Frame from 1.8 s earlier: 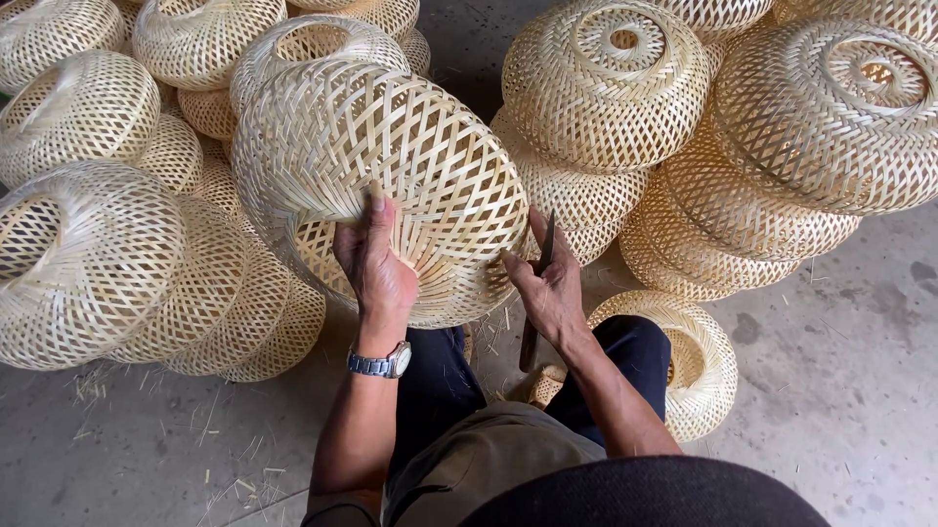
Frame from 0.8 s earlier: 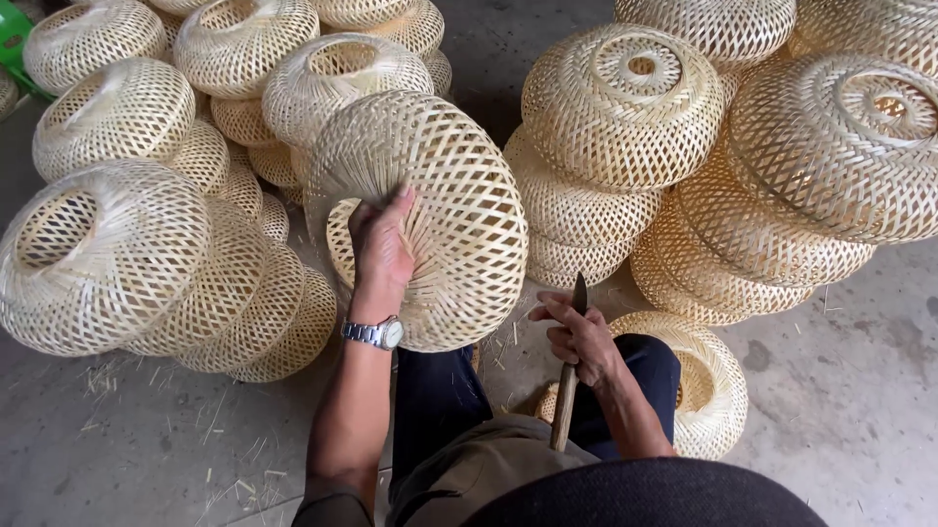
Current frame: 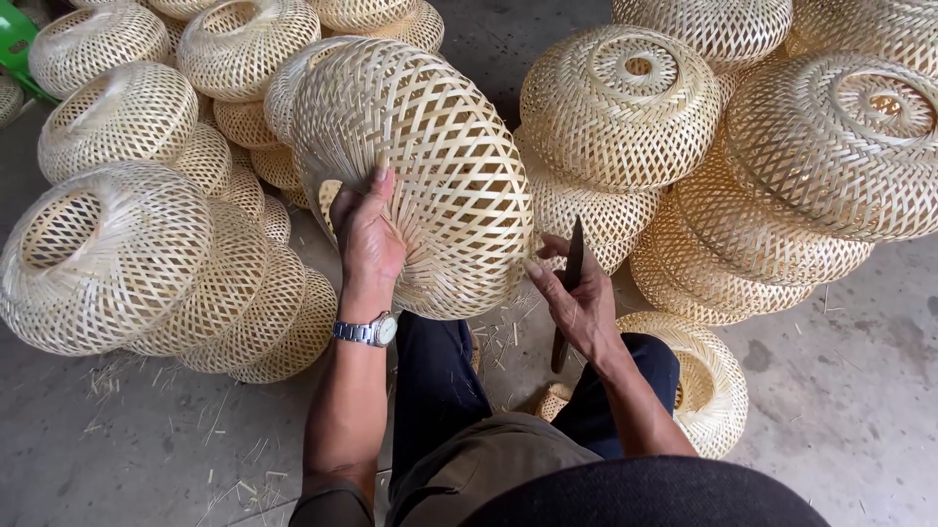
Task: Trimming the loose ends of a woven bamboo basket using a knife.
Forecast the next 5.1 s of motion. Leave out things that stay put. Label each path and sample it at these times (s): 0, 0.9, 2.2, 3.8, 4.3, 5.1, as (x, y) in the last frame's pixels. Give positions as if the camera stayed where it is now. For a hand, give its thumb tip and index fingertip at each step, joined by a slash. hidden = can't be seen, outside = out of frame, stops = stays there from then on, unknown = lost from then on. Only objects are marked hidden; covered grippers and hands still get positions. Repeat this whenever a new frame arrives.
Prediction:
woven bamboo basket: (413, 179) (425, 176) (380, 155) (451, 204) (415, 225) (418, 248)
knife with wooden handle: (567, 293) (562, 280) (558, 334) (548, 345) (559, 284) (541, 341)
left hand: (380, 174)/(380, 168) (413, 199)/(405, 175) (466, 232)/(457, 196) (351, 293)/(374, 233) (289, 322)/(325, 282) (302, 316)/(296, 302)
right hand: (531, 269)/(545, 237) (524, 250)/(554, 217) (553, 298)/(537, 296) (571, 250)/(538, 243) (546, 270)/(554, 218) (529, 284)/(531, 252)

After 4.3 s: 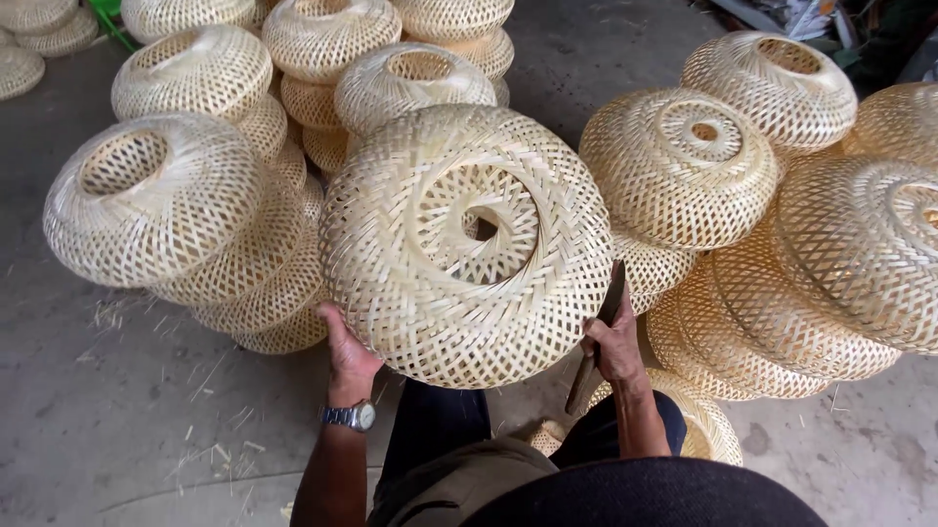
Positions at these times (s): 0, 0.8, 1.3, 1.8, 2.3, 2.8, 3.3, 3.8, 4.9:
woven bamboo basket: (466, 244) (460, 267) (459, 267) (452, 266) (442, 256) (426, 230) (433, 227) (434, 223) (411, 214)
knife with wooden handle: (596, 337) (561, 389) (558, 396) (556, 397) (586, 372) (597, 401) (588, 357) (557, 321) hidden
left hand: (320, 310)/(358, 278) (331, 306)/(326, 291) (496, 335)/(454, 278) (505, 337)/(448, 287) (470, 304)/(426, 283) (462, 291)/(416, 274) (454, 289)/(412, 271) (472, 289)/(421, 266) (493, 287)/(424, 270)
right hand: (589, 320)/(602, 270) (562, 329)/(566, 297) (557, 336)/(565, 298) (547, 341)/(558, 300) (595, 319)/(578, 307) (587, 335)/(576, 323) (570, 352)/(583, 314) (547, 333)/(567, 275) (510, 349)/(507, 310)

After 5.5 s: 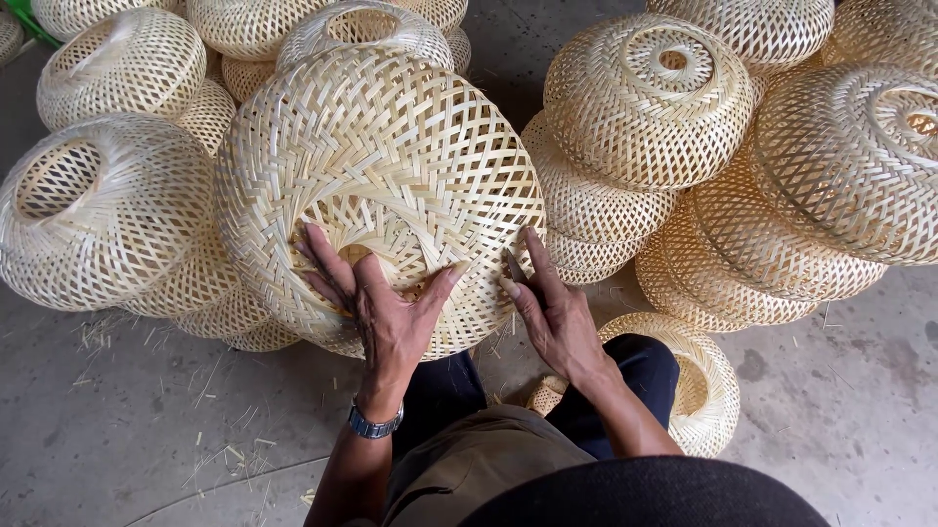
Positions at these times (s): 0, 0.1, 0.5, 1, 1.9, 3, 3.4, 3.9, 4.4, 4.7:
woven bamboo basket: (381, 201) (379, 201) (376, 198) (380, 198) (357, 227) (359, 193) (355, 200) (341, 224) (344, 215) (348, 224)
knife with wooden handle: (523, 280) (527, 279) (521, 277) (515, 273) (621, 271) (570, 321) (576, 322) (562, 316) (548, 310) (574, 322)
left hand: (458, 272)/(383, 261) (460, 273)/(383, 263) (460, 272)/(382, 262) (457, 267)/(382, 260) (452, 280)/(370, 259) (455, 286)/(374, 252) (453, 291)/(372, 257) (443, 282)/(366, 267) (450, 288)/(367, 268) (449, 289)/(367, 269)
right hand: (511, 288)/(533, 229) (513, 284)/(535, 224) (503, 287)/(503, 242) (503, 288)/(533, 231) (553, 247)/(512, 215) (509, 309)/(527, 234) (503, 307)/(502, 239) (495, 306)/(487, 257) (495, 302)/(496, 234) (498, 299)/(475, 253)

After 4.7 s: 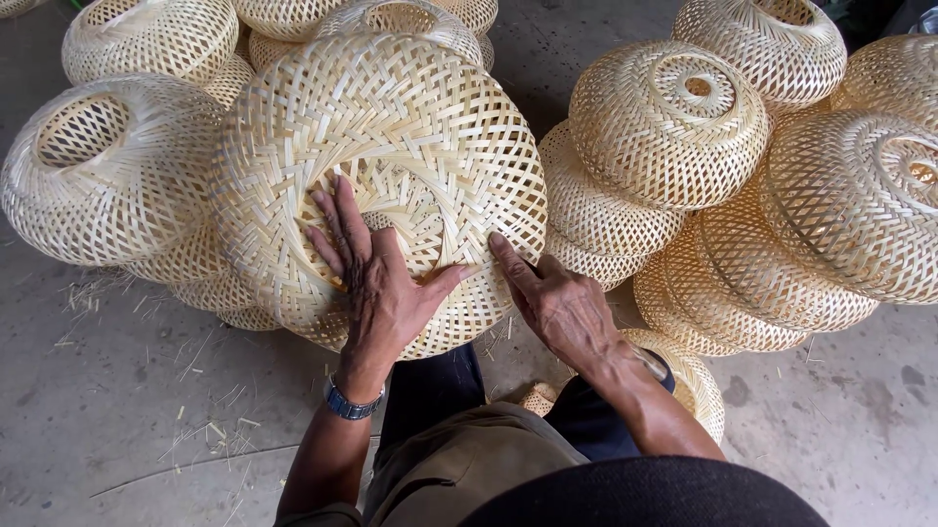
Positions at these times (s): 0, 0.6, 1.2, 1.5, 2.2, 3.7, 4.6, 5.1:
woven bamboo basket: (377, 195) (373, 195) (431, 218) (432, 222) (426, 202) (390, 243) (415, 167) (471, 171)
knife with wooden handle: (586, 315) (584, 313) (581, 312) (566, 299) (532, 271) (729, 261) (586, 354) (588, 319)
left hand: (469, 269)/(393, 240) (475, 258)/(403, 246) (481, 267)/(418, 252) (490, 264)/(428, 257) (501, 256)/(426, 245) (460, 264)/(403, 264) (457, 248)/(395, 217) (457, 260)/(415, 213)
right hand: (513, 286)/(497, 237) (505, 284)/(505, 237) (513, 287)/(512, 242) (511, 290)/(506, 242) (518, 279)/(545, 221) (708, 177)/(704, 155) (570, 288)/(560, 307) (554, 288)/(580, 235)

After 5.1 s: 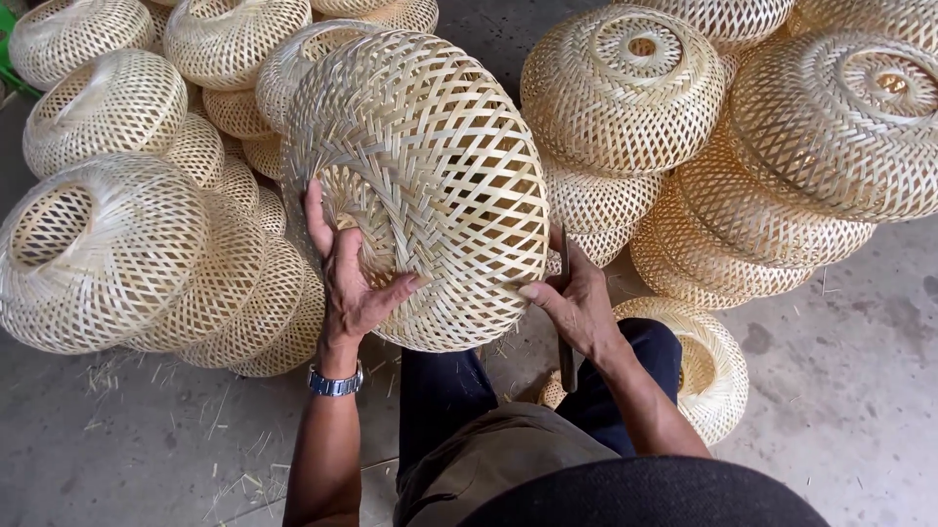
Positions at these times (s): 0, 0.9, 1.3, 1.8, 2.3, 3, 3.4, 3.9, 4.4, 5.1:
woven bamboo basket: (416, 190) (415, 203) (416, 196) (435, 218) (451, 237) (399, 195) (386, 197) (364, 209) (374, 227) (383, 235)
knife with wooden handle: (566, 310) (582, 299) (552, 314) (568, 302) (565, 295) (577, 356) (560, 348) (533, 334) (541, 347) (504, 295)
left hand: (421, 280)/(373, 242) (444, 291)/(391, 241) (436, 286)/(389, 244) (431, 266)/(384, 242) (436, 277)/(399, 258) (456, 274)/(393, 242) (459, 271)/(393, 248) (470, 271)/(399, 266) (467, 273)/(402, 274) (440, 274)/(396, 278)
right hand: (523, 288)/(544, 227) (536, 288)/(548, 259) (526, 303)/(539, 276) (529, 296)/(537, 257) (524, 324)/(526, 274) (557, 310)/(553, 298) (556, 297)/(561, 266) (502, 289)/(518, 237) (532, 269)/(539, 237) (496, 306)/(506, 253)

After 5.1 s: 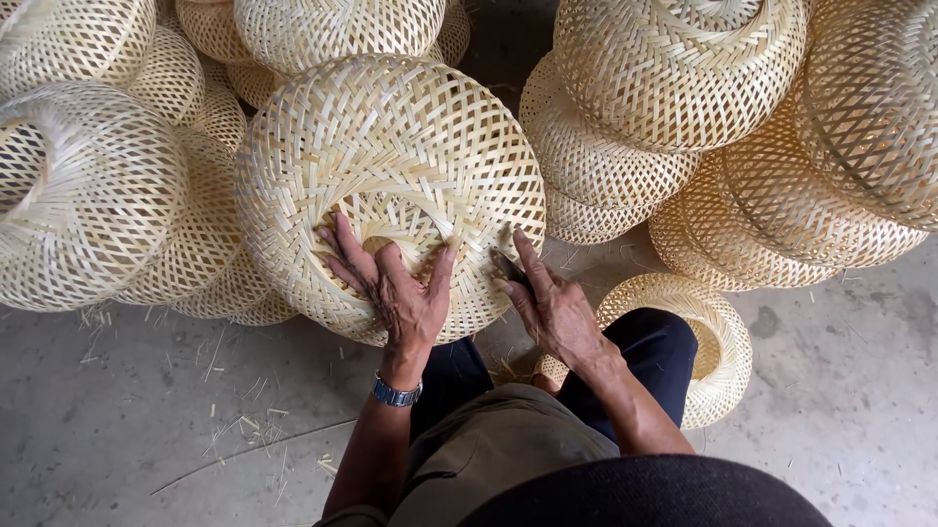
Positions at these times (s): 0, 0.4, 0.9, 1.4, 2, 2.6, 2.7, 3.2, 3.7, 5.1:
woven bamboo basket: (390, 199) (432, 177) (406, 169) (401, 173) (417, 197) (434, 194) (426, 177) (416, 161) (402, 146) (383, 155)
knife with wooden handle: (519, 278) (585, 330) (624, 303) (626, 301) (613, 304) (653, 290) (646, 284) (597, 315) (623, 384) (590, 273)
left hand: (451, 250)/(401, 249) (464, 259)/(413, 249) (476, 244)/(411, 230) (478, 253)/(412, 236) (475, 260)/(414, 234) (486, 257)/(425, 235) (489, 246)/(424, 228) (494, 216)/(427, 207) (474, 203)/(408, 198) (471, 220)/(405, 218)
right hand: (509, 289)/(526, 231) (580, 264)/(583, 230) (546, 281)/(565, 212) (536, 276)/(542, 209) (538, 285)/(520, 241) (572, 270)/(528, 240) (579, 267)/(532, 231) (532, 298)/(512, 261) (545, 350)/(542, 297) (576, 257)/(600, 199)

